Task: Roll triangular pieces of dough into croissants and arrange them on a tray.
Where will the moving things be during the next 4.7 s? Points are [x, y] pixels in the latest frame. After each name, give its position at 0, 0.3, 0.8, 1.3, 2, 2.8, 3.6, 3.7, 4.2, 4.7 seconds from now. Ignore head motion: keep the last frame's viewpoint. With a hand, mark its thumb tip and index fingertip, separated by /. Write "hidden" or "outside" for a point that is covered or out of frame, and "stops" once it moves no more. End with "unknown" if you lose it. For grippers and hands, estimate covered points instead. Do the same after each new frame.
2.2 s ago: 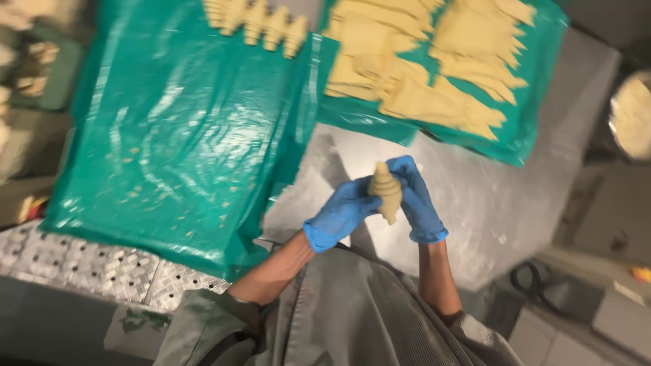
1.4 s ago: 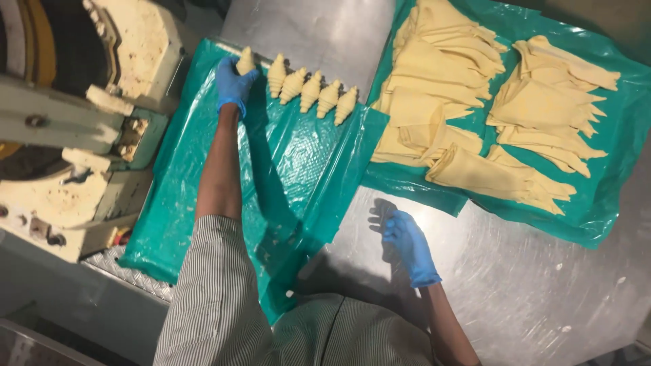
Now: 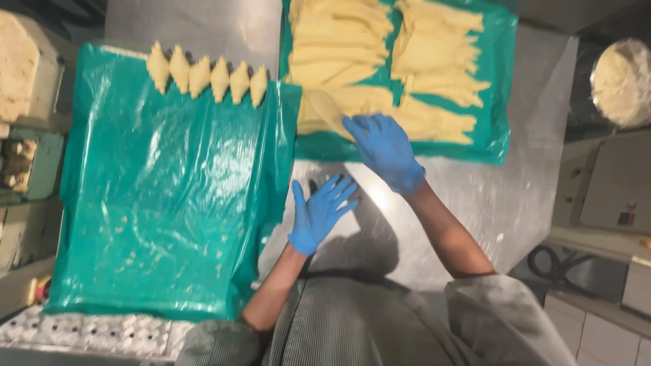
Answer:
triangular croissant dough piece: [329, 112] [350, 221] [366, 214] [354, 226] [355, 225] [364, 197] [365, 206] [365, 206] [365, 206] [367, 212]
left hand: [298, 180]/[338, 174] [330, 211]/[341, 208] [355, 236]/[356, 235] [354, 265]/[342, 259] [374, 279]/[369, 250] [376, 277]/[372, 250] [372, 277]/[348, 242] [367, 276]/[340, 241] [362, 281]/[346, 245] [361, 293]/[364, 264]
right hand: [359, 142]/[347, 123] [386, 230]/[374, 219] [399, 218]/[381, 212] [354, 217]/[348, 209] [357, 195]/[351, 194] [371, 99]/[364, 104] [379, 157]/[385, 139] [381, 217]/[386, 196] [376, 282]/[384, 254] [368, 289]/[371, 263]

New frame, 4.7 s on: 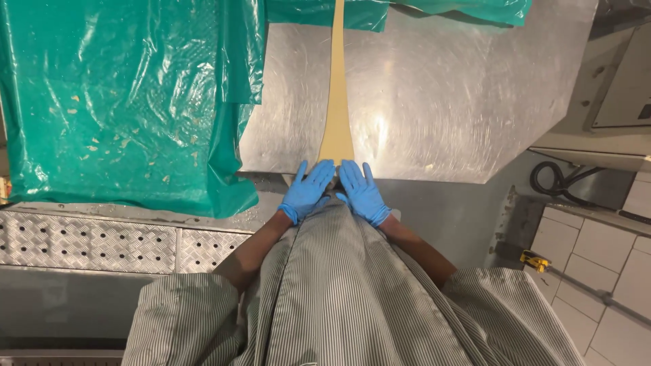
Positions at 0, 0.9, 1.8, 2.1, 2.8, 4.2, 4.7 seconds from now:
left hand: [329, 197]/[332, 166] [331, 193]/[332, 161] [338, 181]/[335, 142] [337, 177]/[334, 144] [322, 161]/[327, 150] [326, 153]/[328, 139] [329, 144]/[330, 130]
right hand: [337, 194]/[340, 165] [332, 192]/[336, 160] [334, 172]/[338, 146] [341, 161]/[339, 151] [338, 160]/[340, 152] [338, 152]/[338, 141] [336, 145]/[335, 131]

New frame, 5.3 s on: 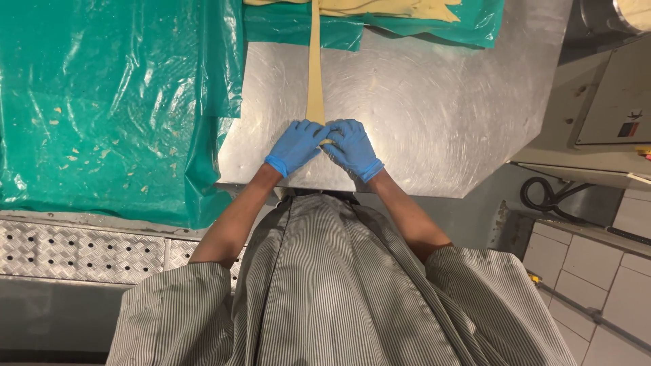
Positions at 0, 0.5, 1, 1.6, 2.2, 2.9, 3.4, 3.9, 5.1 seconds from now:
triangular croissant dough piece: [315, 104] [335, 122] [353, 166] [361, 176] [365, 178] [369, 181] [374, 181] [377, 182] [376, 174]
left hand: [318, 149]/[326, 129] [326, 122]/[331, 114] [341, 173]/[350, 148] [351, 182]/[360, 158] [355, 184]/[365, 161] [357, 186]/[366, 160] [359, 187]/[369, 163] [357, 184]/[366, 162] [362, 181]/[370, 154]
right hand: [323, 149]/[325, 133] [337, 134]/[337, 116] [363, 166]/[367, 162] [374, 178]/[379, 174] [376, 179]/[383, 176] [382, 186]/[390, 182] [382, 186]/[388, 183] [387, 185]/[393, 183] [386, 179]/[390, 178]

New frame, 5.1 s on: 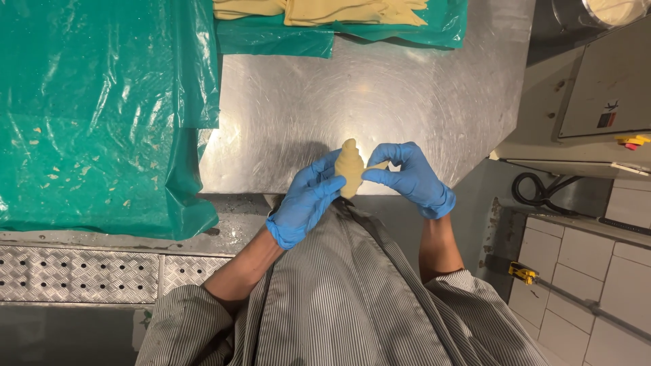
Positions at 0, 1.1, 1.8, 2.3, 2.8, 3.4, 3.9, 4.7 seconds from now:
triangular croissant dough piece: [349, 169] [339, 165] [240, 137] outside outside stops
left hand: [340, 180]/[347, 154] [338, 175]/[341, 153] [246, 133]/[254, 125] outside outside [259, 36]/outside [259, 31]/outside [327, 51]/[331, 37]
right hand: [364, 177]/[368, 176] [355, 172]/[362, 171] [278, 137]/[271, 138] [301, 118]/[296, 121] [273, 14]/outside outside outside outside

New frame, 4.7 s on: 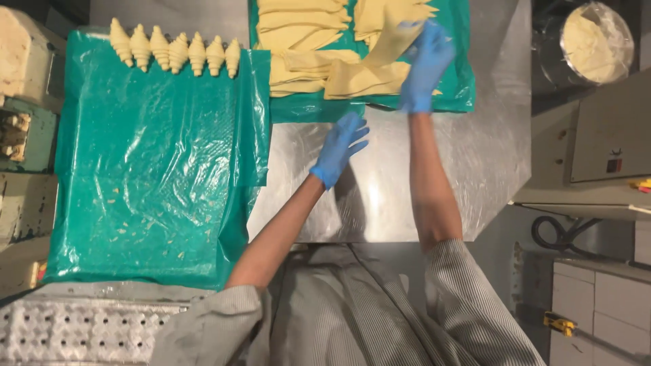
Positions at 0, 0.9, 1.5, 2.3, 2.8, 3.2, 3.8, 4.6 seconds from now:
triangular croissant dough piece: [393, 41] [361, 14] [337, 167] [340, 204] [337, 197] [341, 181] [342, 175] [337, 188]
left hand: [352, 123]/[354, 112] outside [319, 181]/[328, 166] [349, 258]/[344, 238] [346, 250]/[350, 224] [348, 251]/[350, 224] [342, 246]/[352, 225] [334, 256]/[319, 218]
right hand: [423, 33]/[410, 37] [372, 135]/[362, 137] [362, 149]/[332, 156] [335, 184]/[331, 182] [333, 165]/[331, 165] [343, 125]/[339, 127] [346, 84]/[344, 90] [342, 246]/[352, 216]

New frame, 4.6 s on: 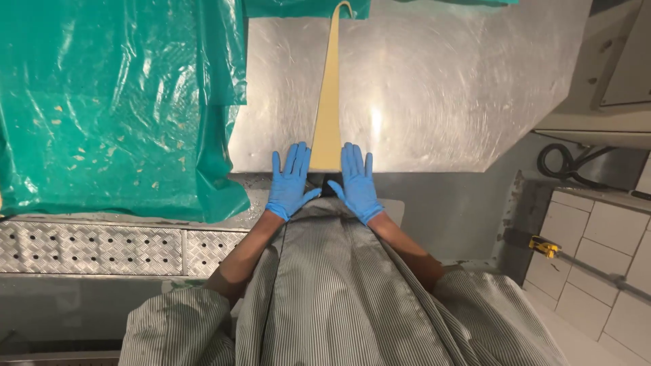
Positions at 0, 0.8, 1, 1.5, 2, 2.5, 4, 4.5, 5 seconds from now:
left hand: [321, 191]/[305, 148] [321, 192]/[323, 164] [321, 191]/[325, 162] [327, 188]/[326, 152] [332, 182]/[327, 147] [320, 160]/[325, 150] [323, 156]/[328, 137] [324, 148]/[331, 130] [324, 127]/[328, 118]
right hand: [331, 181]/[345, 148] [326, 189]/[332, 161] [327, 190]/[333, 161] [325, 185]/[331, 156] [331, 167]/[330, 152] [331, 162]/[332, 152] [330, 155]/[332, 142] [333, 151]/[335, 133] [334, 141]/[335, 112]

